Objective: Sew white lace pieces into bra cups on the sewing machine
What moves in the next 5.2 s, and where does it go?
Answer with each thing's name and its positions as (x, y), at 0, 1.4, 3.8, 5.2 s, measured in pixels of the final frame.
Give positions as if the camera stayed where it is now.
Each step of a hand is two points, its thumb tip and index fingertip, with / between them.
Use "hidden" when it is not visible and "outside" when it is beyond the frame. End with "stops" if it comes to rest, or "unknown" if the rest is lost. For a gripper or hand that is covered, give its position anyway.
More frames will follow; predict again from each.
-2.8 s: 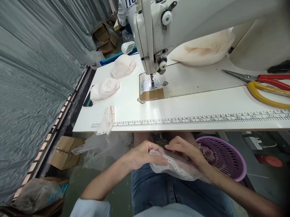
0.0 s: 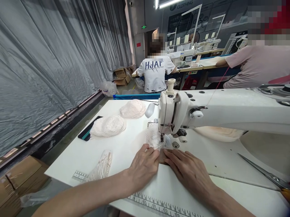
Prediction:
white lace cup piece with mesh lining: (155, 141) outside hidden hidden
white lace cup piece with mesh lining: (101, 167) (101, 167) outside outside
left hand: (152, 157)/(156, 161) (162, 208)/(153, 200) outside outside
right hand: (170, 156)/(165, 154) (169, 209)/outside unknown

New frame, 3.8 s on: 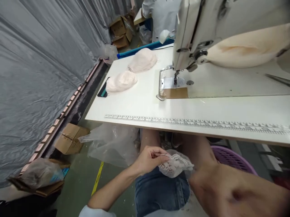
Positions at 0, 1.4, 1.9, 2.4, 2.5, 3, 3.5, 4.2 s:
white lace cup piece with mesh lining: (175, 164) (168, 161) (165, 167) (164, 169) (167, 169) (165, 168) (169, 169) (166, 169)
left hand: (173, 158)/(172, 159) (169, 161)/(165, 163) (162, 165)/(163, 165) (165, 175)/(164, 168) (168, 173)/(165, 170) (166, 174)/(163, 170) (167, 171)/(164, 170) (165, 172)/(161, 170)
right hand: outside (175, 156)/(178, 161) (175, 175)/(169, 164) (172, 167)/(176, 174) (173, 165)/(178, 173) (173, 169)/(175, 173) (179, 168)/(180, 173) (177, 173)/(178, 177)

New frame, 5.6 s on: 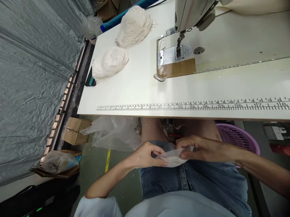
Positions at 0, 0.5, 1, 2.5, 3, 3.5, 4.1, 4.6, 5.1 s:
white lace cup piece with mesh lining: (173, 158) (172, 153) (173, 153) (174, 158) (176, 156) (175, 157) (173, 152) (180, 156) (172, 157)
left hand: (169, 165)/(170, 162) (168, 159)/(167, 150) (171, 159)/(169, 151) (177, 161)/(174, 158) (177, 157)/(175, 158) (175, 156)/(174, 157) (171, 159)/(171, 136) (166, 153)/(178, 138) (173, 160)/(172, 158)
right hand: (179, 157)/(182, 160) (177, 156)/(184, 158) (179, 157)/(185, 158) (178, 159)/(184, 162) (179, 158)/(189, 161) (178, 158)/(185, 161) (176, 154)/(170, 158) (181, 156)/(177, 161) (182, 155)/(182, 153)

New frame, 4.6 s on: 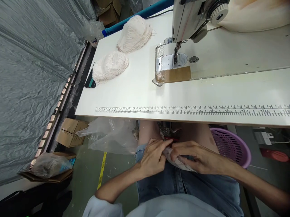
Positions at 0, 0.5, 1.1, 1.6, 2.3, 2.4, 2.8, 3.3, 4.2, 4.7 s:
white lace cup piece with mesh lining: (176, 159) (168, 160) (168, 158) (167, 158) (163, 158) stops
left hand: (163, 156)/(174, 141) (168, 162)/(168, 161) (161, 167)/(161, 164) (161, 166)/(164, 157) (158, 163)/(156, 161) (157, 164)/(155, 161) (164, 167)/(160, 163) (162, 164)/(158, 162) (164, 162)/(162, 161) (164, 162)/(161, 162)
right hand: (176, 158)/(172, 163) (178, 157)/(178, 156) (175, 160)/(178, 161) (171, 159)/(175, 161) (168, 162)/(171, 164) (167, 161)/(171, 164) (165, 159)/(173, 163) (165, 160)/(173, 162) (165, 158)/(174, 162) (166, 157)/(175, 163)

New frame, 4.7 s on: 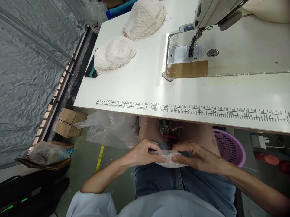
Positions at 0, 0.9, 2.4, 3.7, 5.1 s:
left hand: (168, 162)/(164, 162) (171, 167)/(164, 161) (164, 166)/(166, 162) (171, 169)/(170, 163) (176, 167)/(173, 163)

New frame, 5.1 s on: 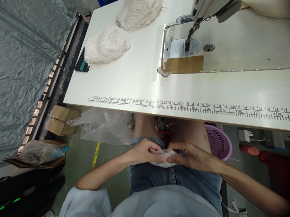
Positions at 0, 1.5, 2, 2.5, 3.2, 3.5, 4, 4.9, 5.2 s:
white lace cup piece with mesh lining: (164, 158) (167, 158) (167, 160) (167, 157) (167, 157) (168, 159) (170, 161) (172, 158) (171, 157)
left hand: (169, 163)/(166, 159) (169, 160)/(168, 157) (168, 160)/(167, 157) (167, 158)/(165, 158) (172, 160)/(168, 159) (172, 162)/(169, 160) (176, 163)/(170, 162) (171, 162)/(172, 157) (170, 163)/(169, 156)
right hand: (166, 159)/(174, 161) (172, 159)/(175, 155) (172, 165)/(177, 160) (172, 153)/(176, 156) (172, 151)/(181, 155) (174, 153)/(176, 149) (175, 155)/(172, 151) (177, 155)/(182, 159) (178, 160)/(179, 158)

